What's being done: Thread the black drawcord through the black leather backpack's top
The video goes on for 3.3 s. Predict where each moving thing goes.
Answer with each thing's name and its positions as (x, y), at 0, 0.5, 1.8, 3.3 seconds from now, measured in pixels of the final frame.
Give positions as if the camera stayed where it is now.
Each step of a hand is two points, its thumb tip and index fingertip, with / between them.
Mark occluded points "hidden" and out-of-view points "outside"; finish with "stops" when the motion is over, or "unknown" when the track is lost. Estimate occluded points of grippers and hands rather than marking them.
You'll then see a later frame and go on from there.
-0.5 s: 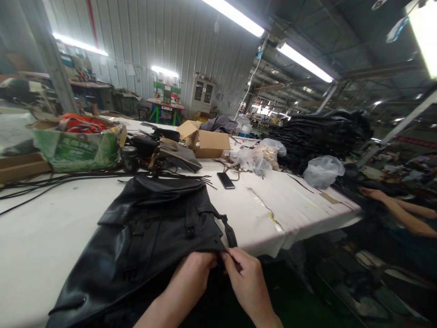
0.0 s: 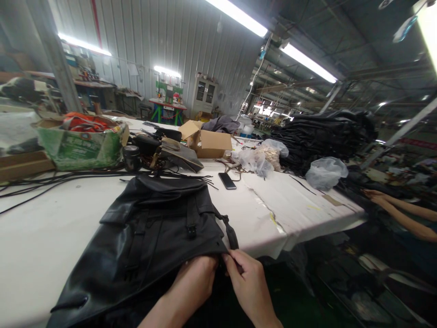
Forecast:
black drawcord: hidden hidden (305, 279) (230, 262)
right hand: (226, 254)/(225, 267) (228, 256)/(225, 269) (310, 279)/(313, 277) (242, 264)/(232, 265)

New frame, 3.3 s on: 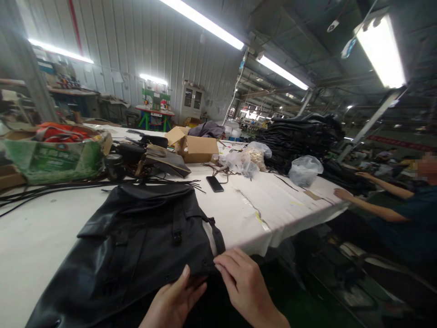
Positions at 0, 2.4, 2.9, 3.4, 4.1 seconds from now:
black leather backpack: (133, 251) hidden (138, 261) stops
black drawcord: (213, 261) hidden hidden hidden (174, 290)

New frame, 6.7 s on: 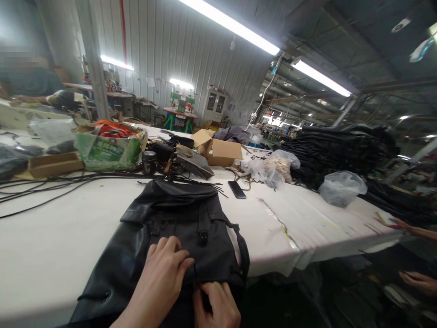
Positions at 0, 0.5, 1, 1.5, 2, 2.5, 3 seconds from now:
black drawcord: (195, 276) (199, 266) (207, 260) (204, 253) (200, 247) (193, 253) (204, 233)
left hand: (186, 257)/(188, 266) (202, 257)/(197, 270) (177, 226)/(171, 230) (199, 240)/(194, 246) (201, 244)/(197, 252) (198, 252)/(204, 249) (212, 229)/(216, 233)
right hand: (203, 285)/(197, 294) (202, 280)/(201, 272) (206, 255)/(204, 252) (206, 250)/(201, 251) (198, 252)/(194, 257) (194, 256)/(191, 266) (196, 241)/(185, 243)

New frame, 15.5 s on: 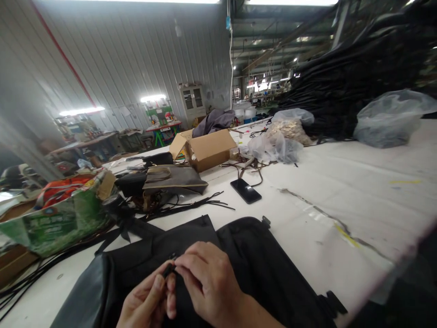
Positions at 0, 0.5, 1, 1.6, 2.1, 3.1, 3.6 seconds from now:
black drawcord: (171, 274) (171, 277) (171, 281) stops
left hand: (163, 273)/(172, 265) (164, 274)/(171, 263) (168, 279)/(173, 265) (171, 281)/(173, 265) (170, 282)/(173, 267) (173, 282)/(180, 267) (169, 283)/(174, 266)
right hand: (182, 268)/(175, 268) (180, 271)/(177, 274) (177, 275)/(177, 276) (179, 273)/(171, 272) (181, 270)/(173, 279) (182, 268)/(179, 286) (182, 273)/(169, 276)

